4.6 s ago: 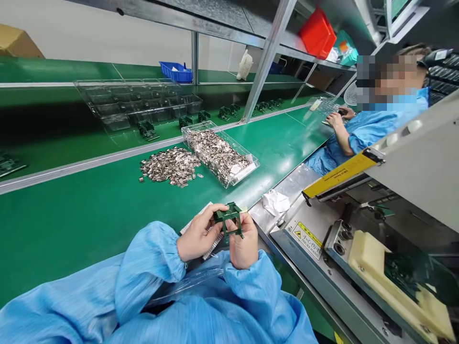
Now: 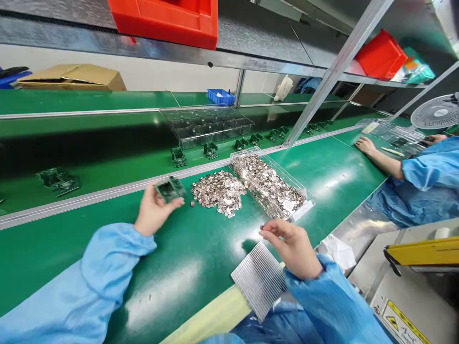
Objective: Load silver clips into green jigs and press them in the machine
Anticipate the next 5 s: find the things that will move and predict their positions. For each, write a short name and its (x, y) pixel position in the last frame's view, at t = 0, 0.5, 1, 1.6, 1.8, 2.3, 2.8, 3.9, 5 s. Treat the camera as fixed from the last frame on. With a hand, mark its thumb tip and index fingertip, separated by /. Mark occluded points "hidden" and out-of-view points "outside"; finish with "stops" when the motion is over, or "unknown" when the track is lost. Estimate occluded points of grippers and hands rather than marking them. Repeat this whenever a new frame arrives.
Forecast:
green plastic jig: (171, 190) (272, 265) (270, 272) (267, 276) (270, 283) (290, 313) (293, 258) (292, 258) (298, 271)
sheet of small white adhesive strips: (260, 279) (260, 279) (260, 279) (260, 279) (260, 279) (260, 279) (264, 286) (271, 291) (261, 274)
small silver clip: (262, 227) (293, 274) (275, 273) hidden hidden hidden hidden hidden hidden
left hand: (185, 200)/(165, 185) (269, 276)/(264, 246) (262, 279)/(264, 254) (257, 278)/(260, 259) (261, 284)/(263, 264) (280, 311)/(281, 288) (282, 258)/(286, 241) (286, 259)/(285, 242) (288, 273)/(291, 254)
right hand: (260, 231)/(263, 235) (297, 280)/(297, 275) (271, 273)/(280, 263) (269, 276)/(279, 274) (271, 280)/(282, 287) (286, 307)/(298, 316) (283, 286)/(274, 294) (307, 277)/(303, 272) (294, 267)/(302, 264)

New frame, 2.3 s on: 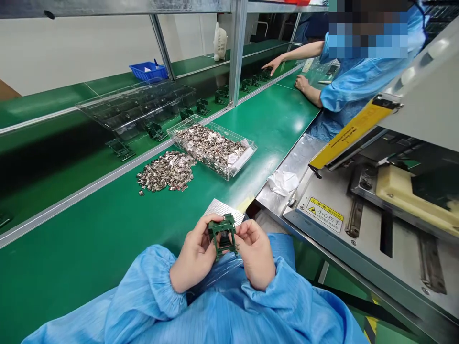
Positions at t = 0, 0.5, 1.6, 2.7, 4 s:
green plastic jig: hidden hidden (442, 230) (442, 230) (297, 223)
green plastic jig: (223, 236) (234, 197) (227, 197) (231, 204) outside
sheet of small white adhesive strips: (222, 218) (226, 230) (227, 230) (220, 223) (220, 223)
left hand: (223, 239)/(223, 223) (231, 202)/(232, 187) (227, 200)/(227, 188) (230, 210)/(231, 195) (299, 235)/(315, 208)
right hand: (227, 234)/(241, 236) (236, 222)/(234, 232) (245, 206)/(241, 204) (234, 203)/(243, 199) outside

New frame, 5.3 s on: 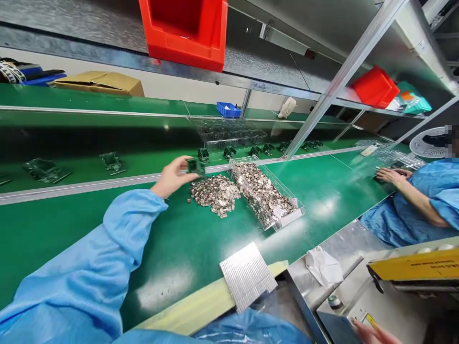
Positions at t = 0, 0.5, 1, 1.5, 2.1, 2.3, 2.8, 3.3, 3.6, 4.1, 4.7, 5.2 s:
green plastic jig: (195, 167) (173, 157) (180, 155) stops
green plastic jig: (113, 162) (113, 162) (116, 159) (148, 219) (199, 237) (235, 263) (236, 272) (234, 275) (237, 289) (264, 299) (267, 268) (267, 260)
sheet of small white adhesive strips: (247, 275) (247, 275) (247, 275) (247, 275) (247, 275) (247, 275) (247, 275) (247, 275) (247, 275) (247, 275) (244, 296) (247, 293)
small silver clip: hidden hidden (238, 192) (237, 228) (239, 270) (247, 275) hidden hidden hidden hidden hidden hidden
left hand: (198, 175)/(194, 159) (177, 161)/(165, 146) (124, 157)/(103, 150) (163, 225)/(145, 204) (205, 257)/(196, 229) (238, 280)/(233, 250) (235, 283)/(236, 258) (233, 278)/(235, 261) (235, 291)/(237, 272) (262, 298)/(261, 276) (264, 269)/(264, 251) (265, 265)/(264, 249)

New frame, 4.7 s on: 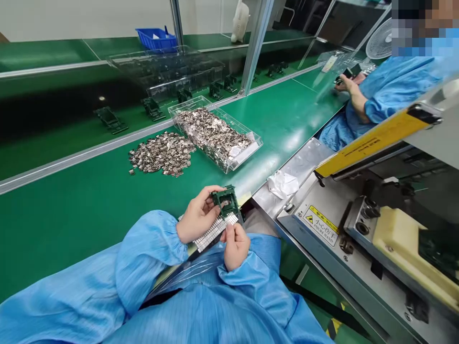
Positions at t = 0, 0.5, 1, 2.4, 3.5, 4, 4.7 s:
green plastic jig: (441, 253) (441, 253) (441, 253) outside (291, 235) (286, 214) (94, 122)
green plastic jig: (227, 204) (225, 197) (222, 199) outside outside hidden hidden
sheet of small white adhesive strips: (215, 231) (214, 229) (212, 230) hidden hidden (204, 223) (204, 223)
left hand: (224, 205)/(223, 191) (224, 202)/(222, 189) (220, 203)/(222, 189) outside (293, 251)/(304, 222) (279, 228)/(294, 201) (98, 126)/(70, 112)
right hand: (229, 224)/(224, 238) (218, 233)/(222, 244) (241, 211)/(238, 208) outside unknown

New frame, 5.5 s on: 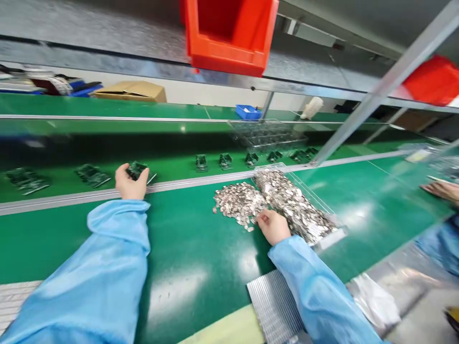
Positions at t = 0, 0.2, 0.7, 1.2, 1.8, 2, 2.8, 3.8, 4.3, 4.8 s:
green plastic jig: (138, 173) (175, 205) (188, 227) (261, 260) (266, 284) (267, 287) (263, 295) (305, 283) (303, 282) (307, 291)
sheet of small white adhesive strips: (276, 306) (276, 306) (276, 306) (276, 306) (276, 306) (276, 306) (276, 306) (279, 321) (285, 326) (281, 319)
small silver clip: hidden (263, 220) (273, 249) (294, 283) (281, 291) hidden hidden hidden hidden hidden
left hand: (151, 170)/(132, 163) (181, 208)/(169, 194) (195, 242)/(184, 219) (272, 289)/(256, 249) (269, 303)/(270, 271) (267, 299)/(270, 273) (264, 298)/(265, 278) (316, 302)/(303, 271) (312, 297)/(304, 270) (306, 300)/(308, 277)
right hand: (259, 219)/(259, 223) (263, 221)/(265, 227) (271, 251)/(282, 257) (303, 294)/(291, 281) (276, 290)/(283, 285) (274, 289)/(282, 290) (272, 304)/(288, 311) (306, 327)/(289, 339) (283, 335)/outside (322, 305)/(316, 303)

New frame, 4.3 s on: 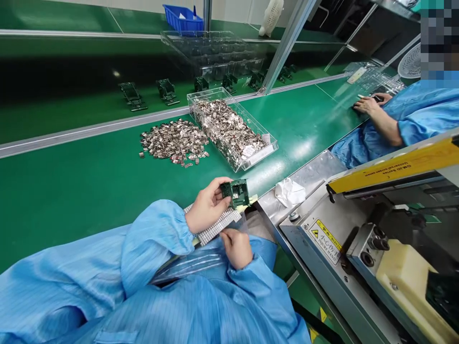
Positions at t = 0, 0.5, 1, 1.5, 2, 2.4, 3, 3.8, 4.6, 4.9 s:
green plastic jig: (445, 298) (445, 298) (445, 298) (445, 298) outside (282, 234) (300, 243) (81, 99) (113, 102) (113, 102)
green plastic jig: (235, 193) (237, 198) (236, 199) (322, 290) outside (447, 298) hidden hidden hidden hidden
sheet of small white adhesive strips: (217, 226) (211, 216) stops
small silver clip: hidden hidden hidden hidden hidden hidden hidden hidden (200, 160) (202, 178)
left hand: (235, 200)/(232, 183) (230, 203)/(233, 187) (230, 206)/(233, 190) (326, 296)/(354, 257) outside (290, 252)/(299, 224) (295, 247)/(308, 235) (98, 105)/(68, 89) (12, 129)/outside (51, 129)/(9, 112)
right hand: (221, 231)/(220, 241) (240, 202)/(237, 203) (235, 200)/(243, 199) outside/(396, 304) outside outside unknown

